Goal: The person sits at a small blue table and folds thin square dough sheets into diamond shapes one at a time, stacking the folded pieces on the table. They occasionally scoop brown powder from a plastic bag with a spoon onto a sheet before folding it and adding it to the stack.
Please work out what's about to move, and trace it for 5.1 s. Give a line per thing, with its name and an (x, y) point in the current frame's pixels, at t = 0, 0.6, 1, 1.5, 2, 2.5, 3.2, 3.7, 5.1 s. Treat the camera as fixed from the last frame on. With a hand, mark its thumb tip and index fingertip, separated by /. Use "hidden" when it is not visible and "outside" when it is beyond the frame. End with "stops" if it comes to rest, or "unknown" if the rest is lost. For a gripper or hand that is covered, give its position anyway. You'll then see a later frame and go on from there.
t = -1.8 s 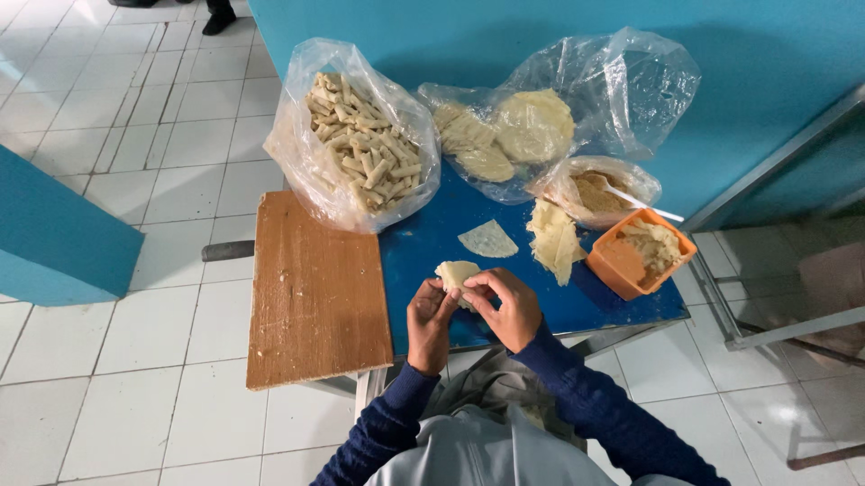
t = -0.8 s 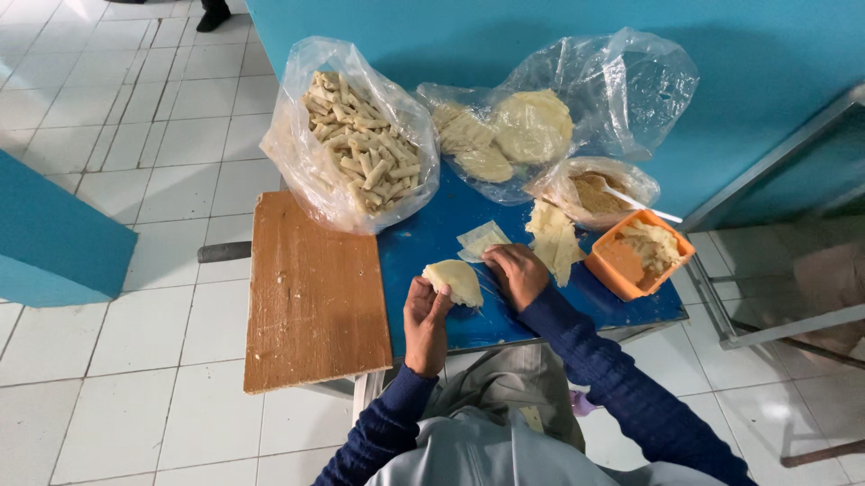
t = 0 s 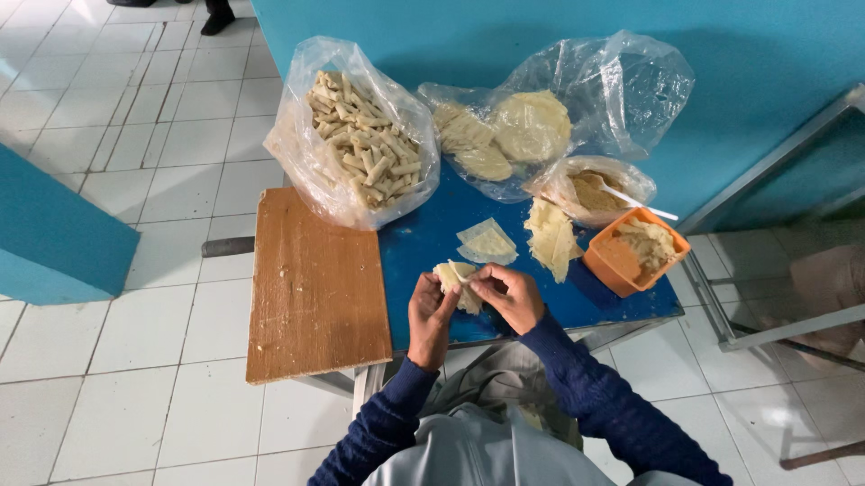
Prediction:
stack of thin dough sheets: (458, 283) (451, 281) (454, 281) (458, 284) (460, 289) (453, 287) (461, 286) (454, 289) (455, 301)
right hand: (475, 286)/(474, 283) (494, 263)/(492, 259) (481, 282)/(481, 266) (472, 286)/(472, 281) (511, 257)/(508, 258) (495, 272)/(494, 266) (475, 285)/(476, 280) (517, 249)/(518, 243) (512, 263)/(505, 266)

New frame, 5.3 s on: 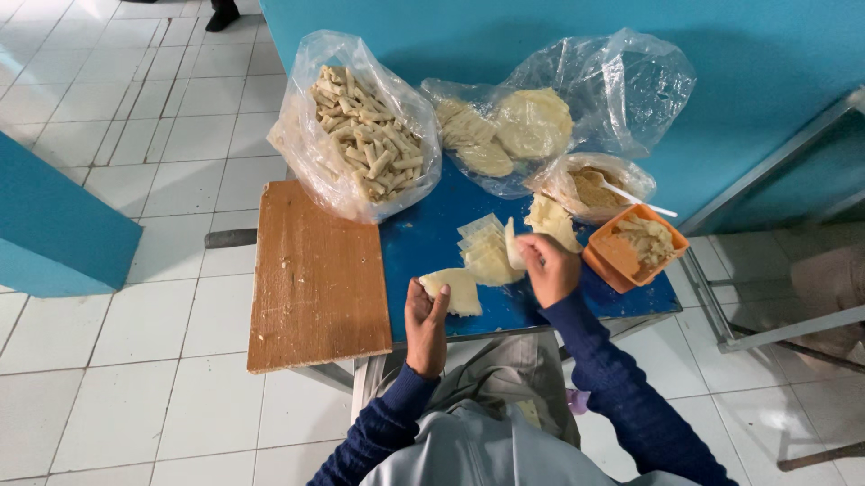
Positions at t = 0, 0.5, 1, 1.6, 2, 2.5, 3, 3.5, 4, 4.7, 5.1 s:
stack of thin dough sheets: (453, 290) (449, 285) (460, 281) (466, 288) (457, 289) (444, 285) (457, 287) (454, 288) (444, 284) (465, 285) (470, 302)
thin pale dough sheet: (512, 246) (491, 269) (493, 263) (493, 263) hidden hidden hidden hidden hidden hidden hidden
thin pale dough sheet: hidden hidden hidden hidden (513, 265) (491, 277) (496, 281) (502, 284) hidden hidden hidden
thin pale dough sheet: hidden hidden hidden hidden hidden hidden hidden (542, 236) (491, 284) hidden hidden
left hand: (445, 286)/(440, 283) (428, 286)/(435, 283) (451, 291)/(449, 291) (465, 296)/(458, 293) (443, 291)/(439, 292) (433, 292)/(428, 289) (451, 296)/(441, 297) (441, 291)/(434, 291) (430, 290)/(423, 287) (462, 300)/(457, 298) (470, 304)/(456, 293)
right hand: (522, 246)/(522, 240) (498, 291)/(493, 284) (465, 297)/(471, 280) (478, 296)/(476, 295) (528, 251)/(526, 248) (504, 297)/(495, 287) (468, 298)/(473, 281) (554, 231)/(550, 228) (514, 294)/(508, 282) (471, 300)/(476, 290) (487, 299)/(481, 299)

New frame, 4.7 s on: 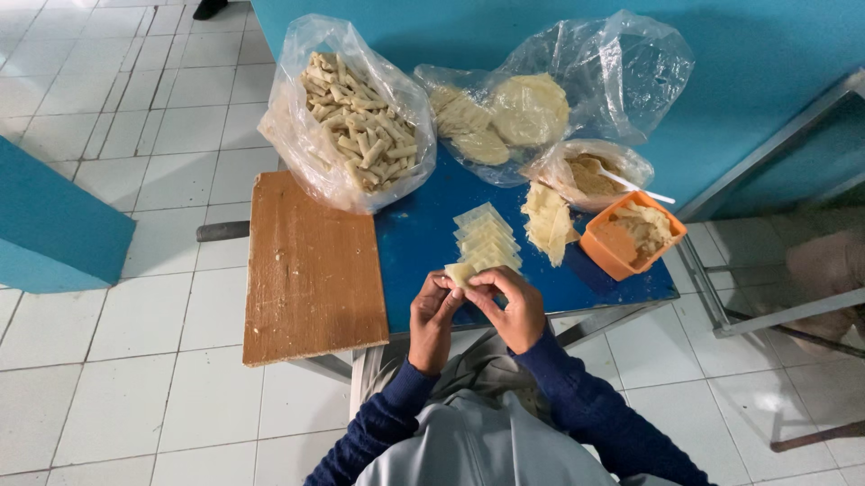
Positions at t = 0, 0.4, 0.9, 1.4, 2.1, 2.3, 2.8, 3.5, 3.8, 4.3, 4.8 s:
stack of thin dough sheets: (461, 275) (467, 292) (462, 293) (455, 288) (445, 277) (455, 280) (458, 283) (435, 282) (434, 283) (479, 300) (479, 300)
thin pale dough sheet: hidden hidden (484, 285) (499, 276) (490, 280) hidden hidden hidden hidden hidden hidden
left hand: (458, 290)/(454, 288) (466, 294)/(453, 283) (460, 289)/(452, 284) (453, 288)/(441, 282) (428, 280)/(424, 276) (435, 285)/(434, 279) (438, 287)/(437, 284) (423, 286)/(413, 287) (419, 284)/(414, 285) (469, 293)/(459, 292) (469, 306)/(460, 278)
right hand: (467, 290)/(473, 280) (483, 288)/(478, 289) (501, 282)/(495, 281) (521, 276)/(514, 265) (484, 302)/(478, 286) (479, 293)/(487, 279) (506, 278)/(503, 276) (498, 291)/(494, 281) (487, 304)/(483, 294) (495, 290)/(501, 288) (491, 291)/(497, 276)

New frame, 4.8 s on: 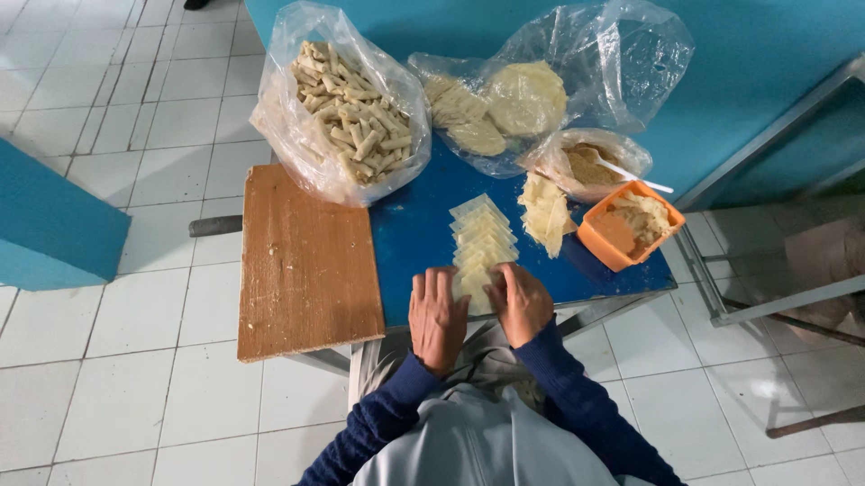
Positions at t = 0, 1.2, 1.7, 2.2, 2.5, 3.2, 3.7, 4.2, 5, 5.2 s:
dough sheet with a dark speck: hidden (548, 370) (522, 291) (483, 277) (476, 185) (521, 198) stops
left hand: (465, 299)/(457, 271) (479, 315)/(480, 291) (485, 308)/(482, 286) (455, 274)/(457, 266) (436, 280)/(439, 275) (467, 294)/(462, 291) (534, 308)/(553, 280) (611, 292)/(629, 249) (474, 315)/(477, 284) (471, 315)/(469, 280)
right hand: (488, 283)/(493, 269) (553, 362)/(546, 356) (560, 284)/(526, 285) (503, 275)/(496, 273) (494, 187)/(491, 183) (628, 279)/(647, 237) (666, 235)/(654, 217) (659, 228)/(642, 212) (527, 287)/(491, 270) (509, 283)/(480, 271)

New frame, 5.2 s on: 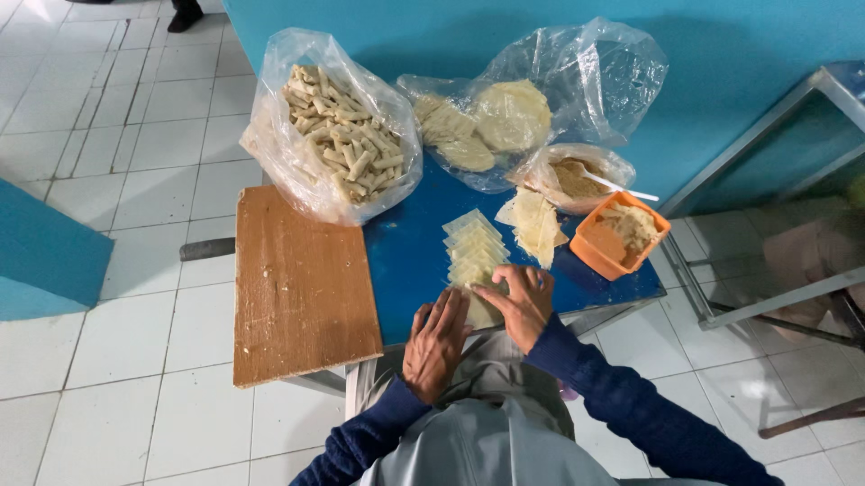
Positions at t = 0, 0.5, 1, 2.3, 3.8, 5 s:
left hand: (468, 330)/(465, 295) (467, 329)/(465, 298) (468, 307)/(463, 271) (479, 295)/(465, 274) (483, 284)/(469, 266) (483, 279)/(468, 264)
right hand: (504, 297)/(475, 286) (522, 297)/(486, 277) (518, 304)/(491, 282) (514, 268)/(477, 253) (505, 243)/(474, 222) (510, 223)/(477, 201)

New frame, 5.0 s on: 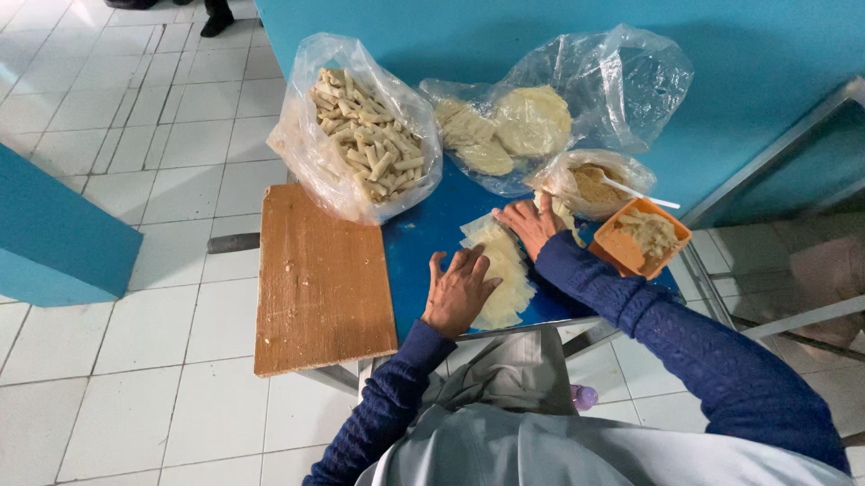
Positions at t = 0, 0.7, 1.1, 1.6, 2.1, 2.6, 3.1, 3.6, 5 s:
small plastic spoon: hidden hidden hidden (606, 185) (606, 180) (506, 304) (501, 317) (598, 205) (593, 190)
left hand: (498, 281)/(484, 266) (495, 283)/(482, 266) (493, 282)/(480, 267) (487, 284)/(477, 274) (480, 276)/(478, 263) (473, 319)/(458, 308) (471, 316)/(465, 316) (479, 321)/(477, 306) (480, 323)/(483, 311)
right hand: (527, 227)/(494, 204) (536, 245)/(507, 218) (621, 184)/(622, 174) (615, 181)/(610, 183) (631, 185)/(625, 182) (532, 310)/(528, 304) (530, 330)/(523, 320) (616, 217)/(613, 204) (501, 314)/(505, 312)

